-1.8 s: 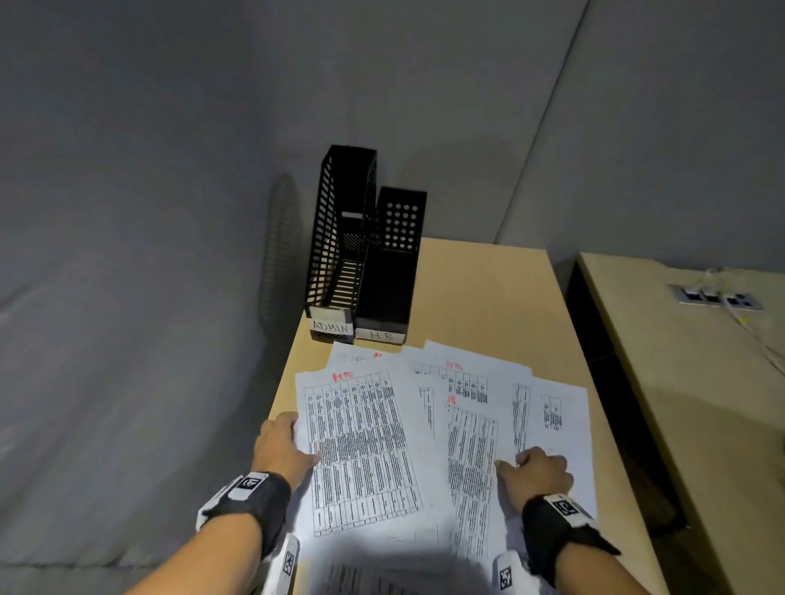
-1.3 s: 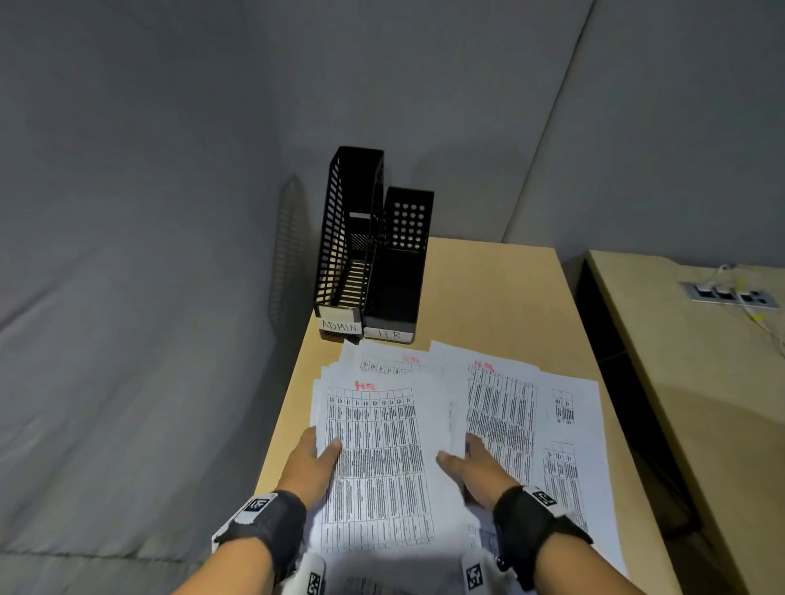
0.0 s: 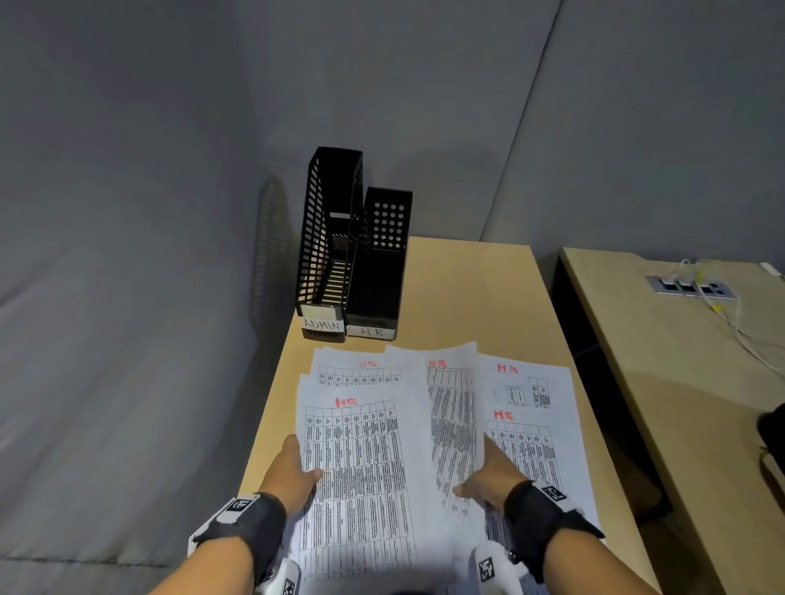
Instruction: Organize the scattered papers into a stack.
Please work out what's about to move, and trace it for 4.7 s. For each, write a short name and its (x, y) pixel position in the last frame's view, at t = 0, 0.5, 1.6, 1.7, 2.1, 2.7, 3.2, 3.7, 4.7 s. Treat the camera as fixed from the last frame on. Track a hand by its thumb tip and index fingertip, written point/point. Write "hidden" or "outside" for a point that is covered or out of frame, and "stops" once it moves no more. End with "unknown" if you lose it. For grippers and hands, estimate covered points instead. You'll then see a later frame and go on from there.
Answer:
fanned bunch of HR sheets: (527, 472) (527, 472) (508, 501) (503, 501) (493, 507) (497, 507) (542, 471) (513, 485) (583, 412)
left hand: (319, 470)/(301, 444) (317, 464)/(305, 439) (330, 472)/(293, 456) (339, 467)/(288, 451) (343, 471)/(294, 455) (322, 475)/(310, 459) (307, 468)/(298, 458) (309, 469)/(297, 451) (307, 466)/(299, 458)
right hand: (452, 485)/(470, 437) (478, 464)/(481, 409) (526, 487)/(597, 482) (528, 490)/(583, 477) (510, 492)/(564, 468) (521, 469)/(533, 459) (595, 418)/(590, 403) (541, 443)/(553, 431) (630, 397)/(637, 380)

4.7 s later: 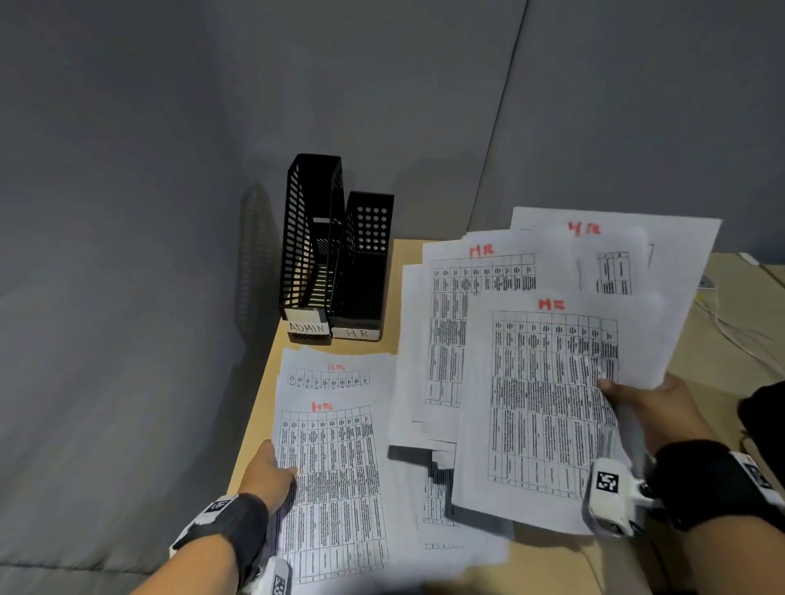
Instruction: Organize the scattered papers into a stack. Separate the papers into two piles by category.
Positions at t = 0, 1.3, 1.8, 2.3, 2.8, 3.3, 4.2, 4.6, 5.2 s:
printed sheets with red HR heading: (331, 487) (341, 456) hidden hidden hidden hidden hidden hidden hidden
fanned bunch of HR sheets: (549, 399) (532, 384) (379, 484) (338, 492) (339, 489) (333, 486) hidden hidden hidden
printed sheet marked HR: hidden hidden hidden (441, 422) (440, 446) (490, 335) (293, 459) (310, 470) (347, 484)
left hand: (292, 467)/(284, 459) (290, 469)/(280, 457) (295, 456)/(281, 453) (305, 469)/(291, 455) (298, 467)/(287, 457) (290, 465)/(279, 456) (264, 476)/(230, 464) (296, 501)/(227, 425) (288, 452)/(274, 431)
right hand: (602, 385)/(609, 368) (590, 364)/(602, 347) (437, 446)/(459, 429) (418, 456)/(412, 454) (452, 468)/(460, 460) (535, 361)/(543, 348) (349, 468)/(366, 450) (375, 467)/(391, 463) (422, 505)/(412, 457)

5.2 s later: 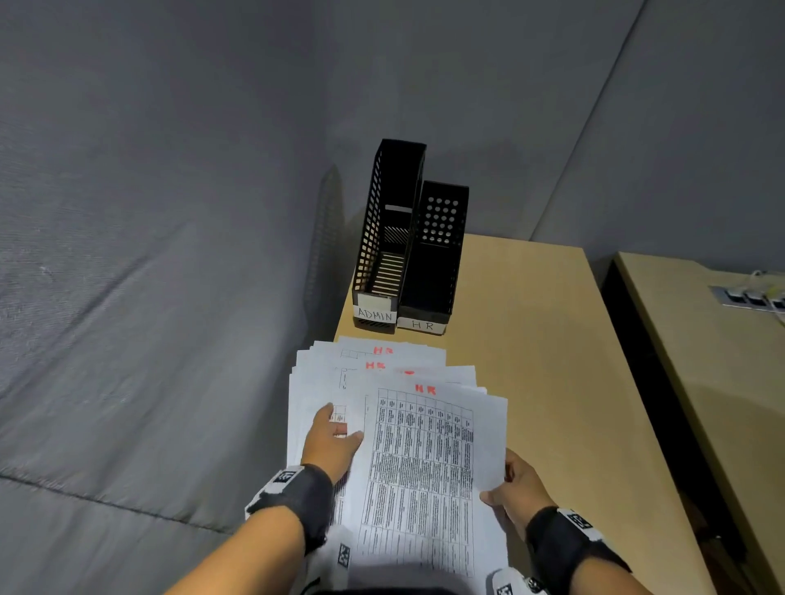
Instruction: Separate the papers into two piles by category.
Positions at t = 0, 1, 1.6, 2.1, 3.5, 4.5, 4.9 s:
printed sheet marked HR: (421, 476) (450, 498) (545, 503) (558, 481) stops
printed sheet marked ADMIN: hidden (373, 466) (401, 487) (416, 484) (525, 345) (503, 333) (503, 333)
several printed sheets marked HR: hidden hidden hidden hidden (397, 470) (430, 465) (425, 488)
left hand: (357, 436)/(342, 413) (345, 437)/(347, 385) (349, 432)/(324, 440) (340, 425)/(314, 434) (376, 468)/(324, 410) (330, 428)/(329, 432) (340, 472)/(363, 446)
right hand: (489, 506)/(478, 457) (515, 497)/(509, 466) (586, 468)/(626, 445) (472, 459)/(485, 454) (573, 390)/(584, 362) (480, 468)/(492, 411) (472, 480)/(473, 439)

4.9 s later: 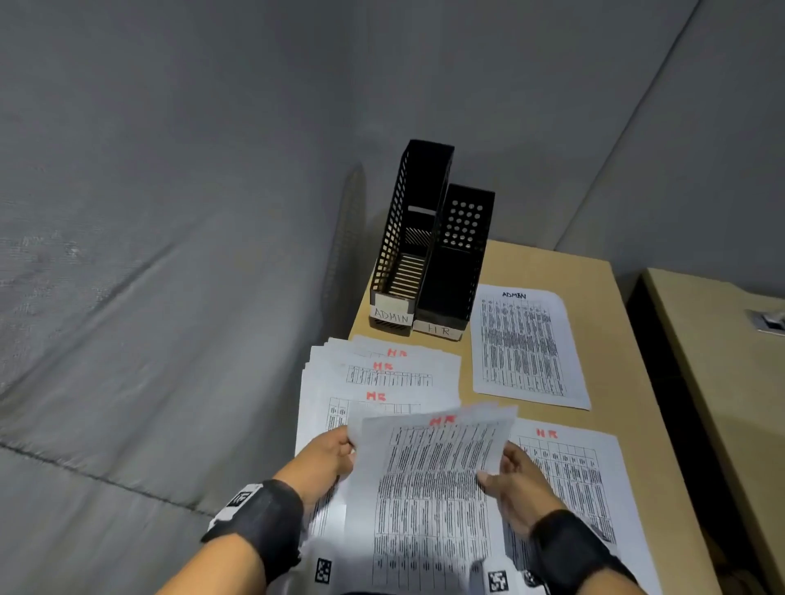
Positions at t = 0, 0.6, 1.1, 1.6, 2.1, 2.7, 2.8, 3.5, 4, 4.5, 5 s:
several printed sheets marked HR: (432, 497) (437, 504) (423, 518) (514, 478) (559, 510) (550, 495) stops
several printed sheets marked ADMIN: hidden hidden (372, 414) (372, 414) (390, 509) (415, 522) (412, 521) (410, 503) (404, 482) (411, 500) (420, 491)
left hand: (346, 473)/(371, 449) (329, 455)/(325, 410) (338, 469)/(362, 462) (331, 462)/(302, 408) (319, 468)/(334, 459) (337, 435)/(318, 383) (337, 438)/(321, 378) (331, 399)/(321, 411) (336, 410)/(325, 402) (338, 437)/(354, 384) (343, 490)/(368, 448)
right hand: (480, 493)/(484, 451) (478, 487)/(481, 473) (470, 491)/(468, 454) (571, 462)/(567, 444) (527, 490)/(533, 439) (480, 485)/(477, 478) (477, 495)/(474, 483) (464, 489)/(468, 468) (453, 468)/(462, 450) (483, 481)/(456, 451) (472, 438)/(481, 449)

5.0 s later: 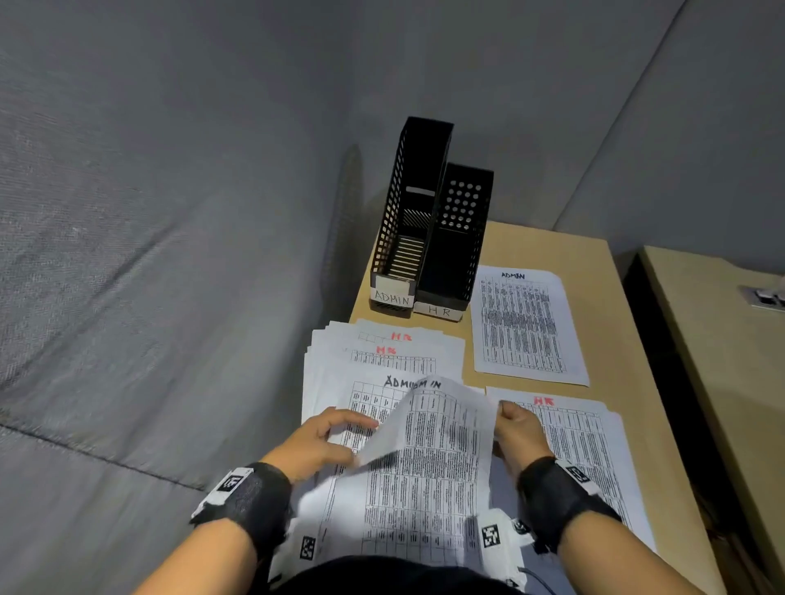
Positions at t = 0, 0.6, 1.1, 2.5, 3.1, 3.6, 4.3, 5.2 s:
several printed sheets marked ADMIN: (427, 466) (408, 465) (420, 457) (410, 481) stops
left hand: (353, 467)/(375, 426) (358, 455)/(360, 454) (365, 437)/(369, 414) (386, 396)/(394, 400) (380, 401)/(383, 391) (385, 414)/(376, 410) (383, 418)/(387, 410) (394, 468)/(391, 422)
right hand: (476, 415)/(486, 425) (467, 401)/(484, 402) (478, 410)/(470, 389) (400, 413)/(397, 370) (413, 426)/(398, 412) (417, 418)/(401, 387) (405, 427)/(396, 401) (427, 442)/(420, 435)

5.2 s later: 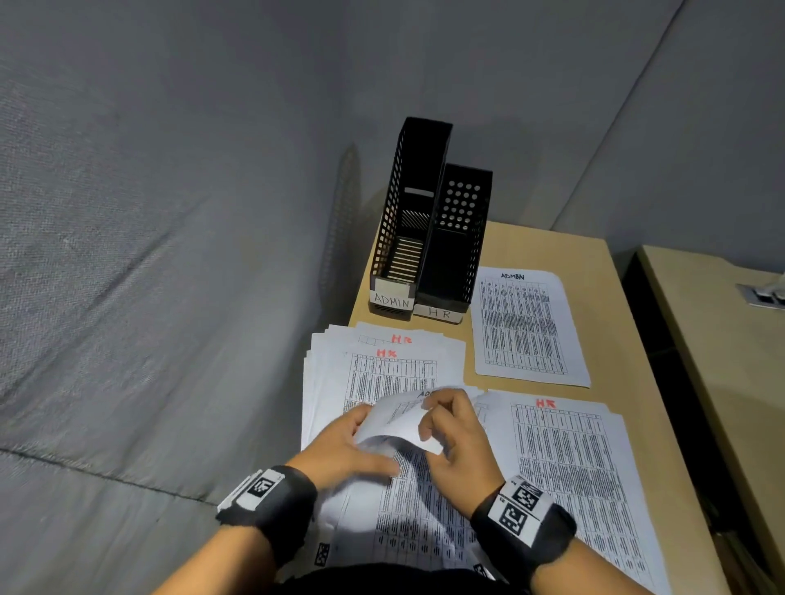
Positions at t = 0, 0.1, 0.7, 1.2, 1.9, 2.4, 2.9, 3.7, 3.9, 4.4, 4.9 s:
several printed sheets marked ADMIN: (415, 493) (416, 494) (479, 380) (537, 307) (530, 318) stops
few printed sheets marked HR: hidden hidden hidden (391, 421) (388, 423) (422, 445) (418, 467) (410, 463) (436, 457) (566, 484) (577, 476)
printed sheets with ADMIN top page: hidden hidden hidden hidden hidden hidden (384, 357) (384, 357) (384, 357) (384, 357) (409, 421)
left hand: (397, 476)/(393, 428) (400, 474)/(401, 435) (398, 376)/(388, 374) (368, 436)/(327, 394) (320, 433)/(311, 440) (353, 417)/(347, 431) (363, 413)/(338, 430) (346, 413)/(350, 401) (354, 408)/(352, 404) (352, 451)/(317, 390) (340, 431)/(339, 417)
right hand: (430, 449)/(424, 442) (425, 446)/(417, 429) (522, 435)/(522, 407) (569, 326)/(585, 322) (441, 426)/(455, 410) (467, 422)/(493, 414) (489, 396)/(498, 367) (465, 437)/(481, 395) (486, 435)/(487, 417) (612, 458)/(619, 443) (456, 416)/(464, 389)

